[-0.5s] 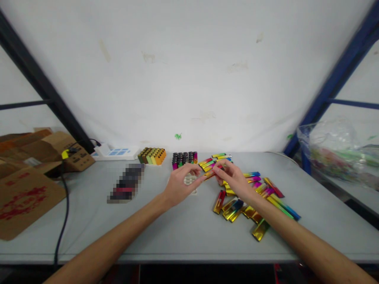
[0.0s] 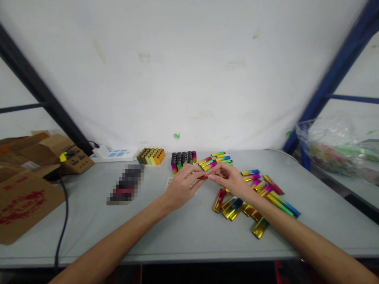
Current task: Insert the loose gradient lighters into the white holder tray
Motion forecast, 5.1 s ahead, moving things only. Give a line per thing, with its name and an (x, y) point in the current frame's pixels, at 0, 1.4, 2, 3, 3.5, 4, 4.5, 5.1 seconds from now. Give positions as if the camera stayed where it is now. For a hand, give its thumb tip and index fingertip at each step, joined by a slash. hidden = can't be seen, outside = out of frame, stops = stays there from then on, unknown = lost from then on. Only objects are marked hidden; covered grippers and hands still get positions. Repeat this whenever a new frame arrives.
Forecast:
red-gold gradient lighter: (203, 177) (196, 158) hidden hidden hidden hidden hidden hidden
green-gold gradient lighter: hidden hidden hidden hidden hidden hidden (231, 155) (225, 166)
left hand: (204, 180)/(206, 175) (195, 154)/(197, 156) (194, 157)/(197, 161) (201, 154)/(199, 155) (198, 170)/(201, 170) (193, 173)/(196, 175) stops
right hand: (209, 175)/(213, 175) (212, 175)/(213, 180) (211, 176)/(214, 181) (225, 165)/(225, 168) (235, 165)/(228, 158) (231, 169)/(230, 167) (230, 156)/(229, 156) (223, 157)/(222, 167)

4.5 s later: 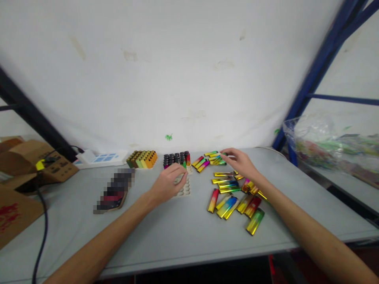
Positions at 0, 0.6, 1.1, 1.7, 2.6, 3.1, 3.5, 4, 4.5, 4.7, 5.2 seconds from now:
green-gold gradient lighter: (224, 155) (218, 166) (220, 167) (211, 175) (199, 176) (183, 158) (188, 156) (189, 160) hidden hidden hidden
left hand: (185, 175)/(188, 177) (184, 175)/(187, 178) (185, 175)/(186, 178) (188, 174)/(189, 176) (197, 182)/(199, 173) (186, 155)/(182, 147) (194, 158)/(191, 152) (196, 160)/(189, 158) (195, 159)/(189, 158) (195, 158)/(193, 154) (184, 163)/(183, 154)
right hand: (222, 156)/(221, 155) (215, 157)/(215, 167) (217, 163)/(221, 172) (207, 166)/(207, 173) (202, 177)/(200, 170) (208, 167)/(206, 167) (207, 170)/(204, 172) (206, 176)/(202, 177) (208, 172)/(205, 174) (210, 170)/(207, 172) (225, 162)/(220, 156)

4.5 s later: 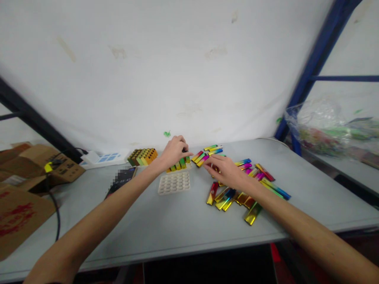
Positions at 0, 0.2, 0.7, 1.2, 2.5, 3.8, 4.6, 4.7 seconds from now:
silver-gold gradient lighter: (213, 147) (213, 147) (213, 147) (208, 152) (218, 146) (210, 157) (209, 164) (209, 165)
left hand: (194, 154)/(188, 154) (194, 153)/(192, 149) (182, 159)/(181, 149) (181, 163)/(182, 150) (180, 163)/(181, 151) (176, 163)/(178, 154) stops
right hand: (206, 167)/(203, 169) (208, 164)/(206, 166) (224, 156)/(219, 150) (209, 155)/(208, 152) (221, 149)/(215, 145) (208, 155)/(217, 168) (210, 154)/(209, 169) (207, 157)/(205, 167)

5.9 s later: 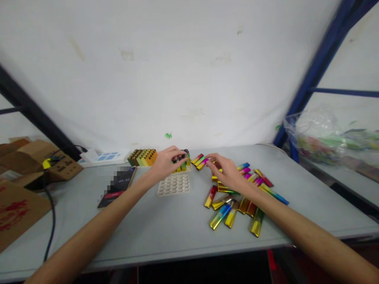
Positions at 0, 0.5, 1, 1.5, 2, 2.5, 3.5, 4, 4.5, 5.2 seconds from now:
silver-gold gradient lighter: (179, 159) (187, 161) hidden hidden hidden hidden hidden hidden hidden hidden
red-gold gradient lighter: (210, 196) (210, 196) (210, 196) (210, 197) (200, 183) (196, 179) (215, 166) (217, 164) (212, 168) (200, 175)
left hand: (186, 158)/(187, 156) (188, 159)/(188, 161) (188, 158)/(193, 155) (172, 161)/(175, 161) (171, 161)/(174, 161) (164, 156)/(167, 158) (161, 156)/(163, 156) (163, 157)/(165, 157) (162, 156)/(165, 157) (193, 179)/(193, 174)
right hand: (208, 163)/(204, 159) (206, 169)/(201, 162) (219, 156)/(216, 154) (216, 193)/(210, 188) (210, 185)/(209, 181) (204, 181)/(203, 179) (211, 156)/(209, 159) (215, 160)/(220, 171) (210, 157)/(208, 172) (198, 177)/(203, 174)

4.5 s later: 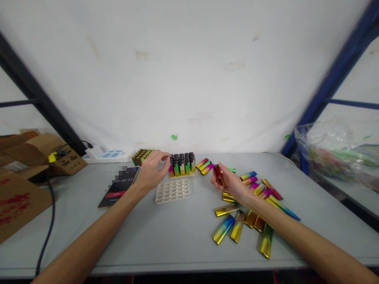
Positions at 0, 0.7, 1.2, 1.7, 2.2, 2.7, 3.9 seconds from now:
red-gold gradient lighter: (219, 175) (207, 182) (183, 160) hidden hidden hidden hidden
white tray filled with lighters: (182, 166) (182, 166) (182, 166) (182, 166) (182, 166) (185, 164) (168, 160)
empty white holder tray: (173, 191) (173, 191) (173, 191) (173, 191) (173, 191) (173, 191) (191, 187)
pile of loose gradient lighters: (250, 207) (250, 207) (250, 207) (250, 207) (250, 207) (250, 207) (253, 200)
left hand: (168, 158)/(170, 159) (198, 184)/(199, 179) (194, 162)/(191, 162) (201, 163)/(196, 166) (200, 161)/(196, 164) (196, 169)/(194, 153) (188, 194)/(197, 186)
right hand: (217, 163)/(214, 179) (204, 183)/(209, 180) (215, 169)/(215, 170) (215, 173)/(212, 173) (215, 174)/(212, 175) (217, 172)/(213, 172) (227, 255)/(218, 211)

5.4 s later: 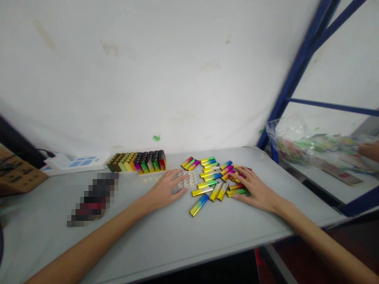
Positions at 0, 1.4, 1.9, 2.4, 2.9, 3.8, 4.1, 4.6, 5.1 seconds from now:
silver-gold gradient lighter: hidden (209, 171) (210, 159) (205, 162) (210, 167) (191, 179) (186, 180) (170, 169) (171, 170)
pile of loose gradient lighters: (228, 183) (216, 184) stops
left hand: (185, 189)/(190, 178) (184, 188)/(186, 175) (172, 192)/(178, 176) (182, 191)/(178, 169) (180, 191)/(176, 166) (181, 185)/(186, 174) (182, 183)/(183, 178) (171, 169)/(169, 164) (172, 171)/(173, 165)
right hand: (234, 196)/(228, 175) (206, 176)/(206, 170) (208, 159)/(207, 155) (202, 161)/(202, 167) (206, 159)/(212, 171) (192, 179)/(193, 178) (191, 179)/(189, 180) (190, 195)/(184, 187) (192, 193)/(185, 186)

